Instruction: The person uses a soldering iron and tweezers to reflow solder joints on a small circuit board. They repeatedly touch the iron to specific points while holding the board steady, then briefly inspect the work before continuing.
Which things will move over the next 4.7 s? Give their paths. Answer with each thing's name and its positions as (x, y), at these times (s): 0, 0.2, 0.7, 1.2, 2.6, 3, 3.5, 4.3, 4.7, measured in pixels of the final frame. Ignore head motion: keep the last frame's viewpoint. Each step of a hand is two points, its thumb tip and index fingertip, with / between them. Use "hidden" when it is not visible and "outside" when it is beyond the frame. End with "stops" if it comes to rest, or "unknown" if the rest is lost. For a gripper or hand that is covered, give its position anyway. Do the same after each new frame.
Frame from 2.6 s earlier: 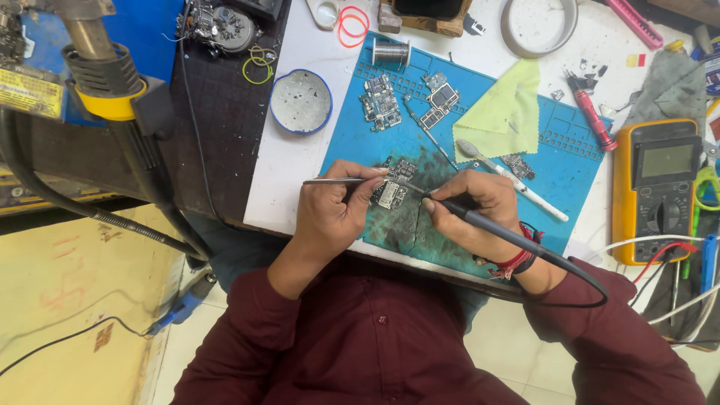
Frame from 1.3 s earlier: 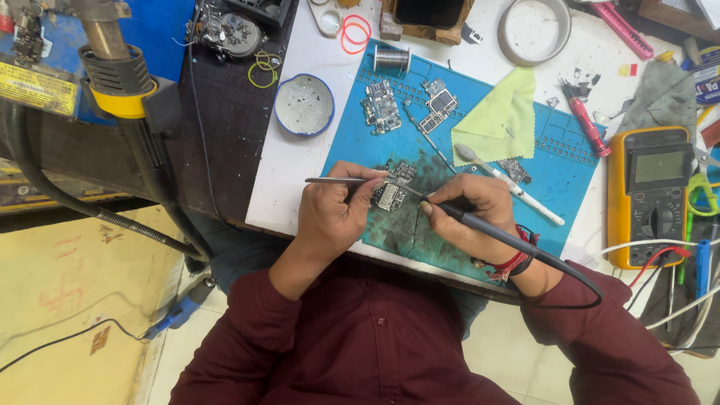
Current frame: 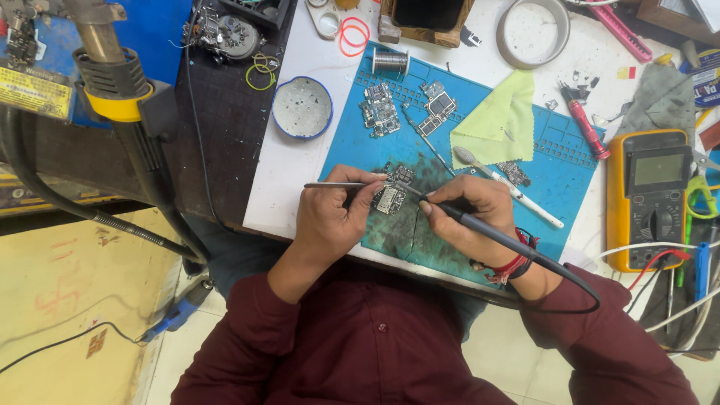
black soldering iron: (476, 225) (477, 223) (476, 223) (477, 221) (490, 218) (480, 224) stops
right hand: (428, 208)/(435, 203) (429, 207)/(437, 203) (429, 207)/(436, 203) (431, 201)/(440, 198) (446, 191)/(446, 186) (437, 200)/(439, 196) stops

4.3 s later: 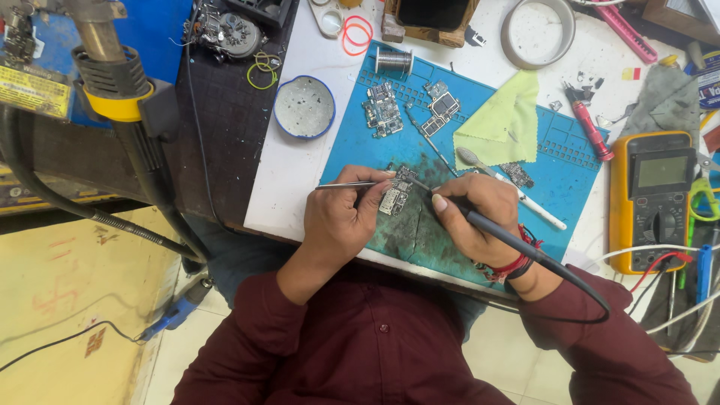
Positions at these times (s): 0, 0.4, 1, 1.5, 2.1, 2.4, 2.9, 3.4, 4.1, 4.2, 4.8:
black soldering iron: (481, 223) (481, 223) (480, 224) (481, 220) (482, 219) (482, 220) (485, 218) (485, 218) (483, 218) (484, 218) (455, 219)
metal tweezers: (353, 185) (352, 184) (353, 185) (353, 186) (354, 184) (354, 185) (353, 183) (354, 184) (354, 185) (354, 185) (334, 185)
left hand: (388, 181)/(384, 175) (388, 180)/(383, 175) (388, 180)/(384, 176) (388, 180)/(384, 176) (387, 179)/(383, 174) (387, 181)/(383, 176) (388, 180)/(385, 177) (389, 180)/(384, 175) (388, 181)/(385, 176) (389, 180)/(384, 175) (367, 180)/(361, 172)
right hand: (439, 198)/(441, 194) (437, 199)/(439, 194) (434, 199)/(436, 192) (436, 195)/(438, 191) (438, 195)/(439, 190) (438, 197)/(440, 193) (442, 193)/(443, 192) (442, 192)/(443, 191) (439, 193)/(441, 189) (441, 193)/(443, 190) (432, 193)/(426, 170)

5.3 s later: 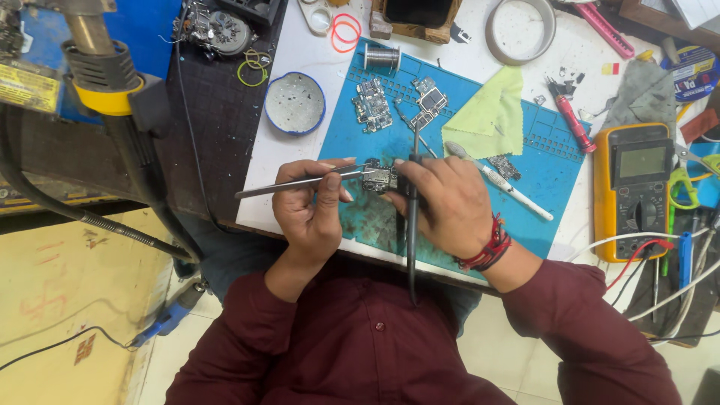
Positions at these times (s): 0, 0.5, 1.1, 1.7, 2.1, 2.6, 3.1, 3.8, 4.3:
black soldering iron: (413, 202) (467, 205) (472, 194) (471, 207) (443, 210) (486, 215) stops
metal tweezers: (302, 183) (346, 186) stops
small circuit board: (380, 178) (389, 174) (386, 168) (392, 157) (381, 163) stops
left hand: (336, 177)/(327, 167) (385, 186)/(377, 178) (383, 182)/(379, 174) stops
right hand: (391, 198)/(401, 161) (432, 186)/(432, 160) (443, 177)/(453, 150) (435, 184)/(437, 172) (412, 201)/(412, 165) (438, 192)/(447, 190) (434, 196)/(445, 195) stops

